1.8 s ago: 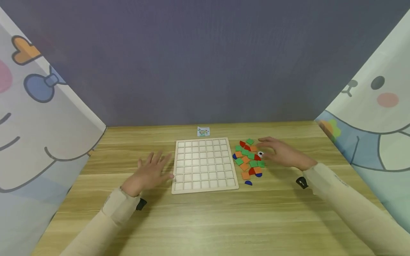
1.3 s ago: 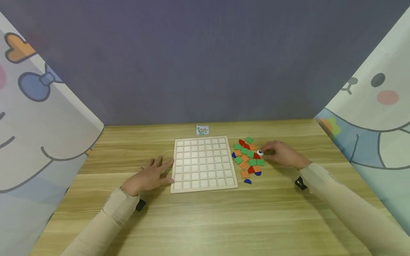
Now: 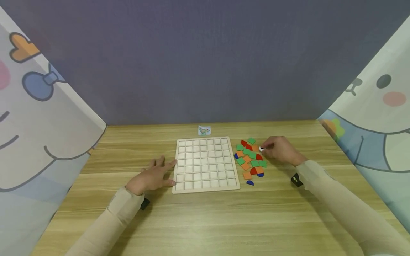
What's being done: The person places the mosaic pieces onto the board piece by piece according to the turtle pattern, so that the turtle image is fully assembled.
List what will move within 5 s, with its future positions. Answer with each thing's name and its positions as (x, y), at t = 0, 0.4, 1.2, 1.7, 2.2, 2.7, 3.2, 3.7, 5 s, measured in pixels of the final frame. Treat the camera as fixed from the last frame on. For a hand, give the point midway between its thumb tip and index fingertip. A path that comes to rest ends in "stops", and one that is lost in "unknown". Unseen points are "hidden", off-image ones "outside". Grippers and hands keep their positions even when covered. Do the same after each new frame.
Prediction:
white eye tile: (261, 149) (246, 142) (217, 142) (190, 150) (187, 150) (184, 150) stops
right hand: (263, 152) (249, 147) (216, 146) (188, 150) (180, 152) (179, 154) (200, 141) (230, 137) (253, 142)

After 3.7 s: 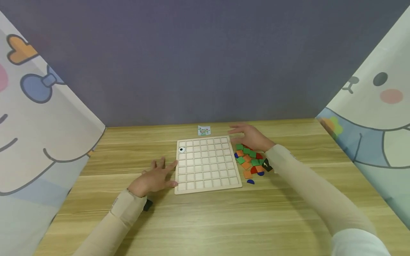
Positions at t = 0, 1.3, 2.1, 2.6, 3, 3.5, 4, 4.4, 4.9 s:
green square tile: hidden (250, 139) (226, 141) (199, 152) (184, 156) stops
right hand: (231, 137) (253, 141) (227, 145) (199, 156) (183, 159) (180, 160) (181, 160) (195, 150) (229, 139)

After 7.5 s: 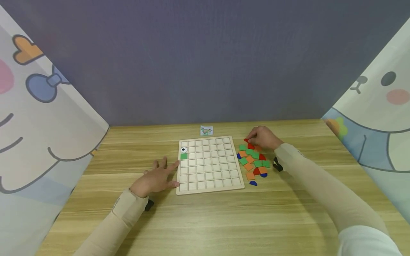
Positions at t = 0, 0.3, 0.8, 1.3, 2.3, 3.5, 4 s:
red quarter-circle tile: (247, 141) (246, 140) (240, 138) (216, 145) (190, 150) stops
right hand: (249, 141) (249, 141) (241, 142) (215, 148) (188, 153) (215, 147) (256, 150)

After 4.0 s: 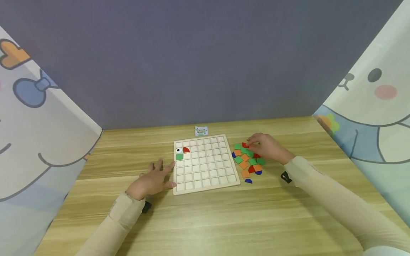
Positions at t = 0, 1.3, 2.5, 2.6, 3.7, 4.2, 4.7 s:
green square tile: (250, 154) (250, 153) (198, 154) (196, 154) (186, 155) stops
right hand: (249, 149) (252, 156) (199, 158) (196, 158) (186, 159) (213, 147) (248, 148)

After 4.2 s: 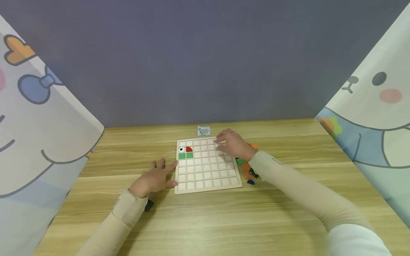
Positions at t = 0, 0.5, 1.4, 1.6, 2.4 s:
green square tile: (246, 150) (246, 150) (245, 149) (245, 149) (212, 152)
right hand: (216, 147) (250, 149) (246, 151) (246, 150) (212, 155)

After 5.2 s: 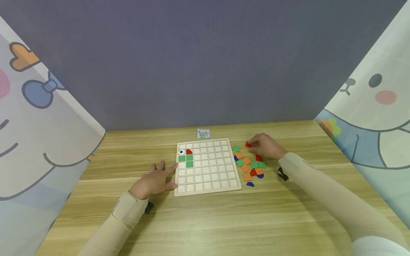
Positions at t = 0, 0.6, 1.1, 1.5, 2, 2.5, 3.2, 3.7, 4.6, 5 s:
red quarter-circle tile: (249, 144) (245, 145) (244, 146) (244, 146) (244, 145) (239, 145) (194, 172) (189, 171) stops
right hand: (250, 148) (246, 146) (246, 149) (247, 146) (243, 150) (240, 149) (194, 178) (189, 177) (205, 168) (240, 148)

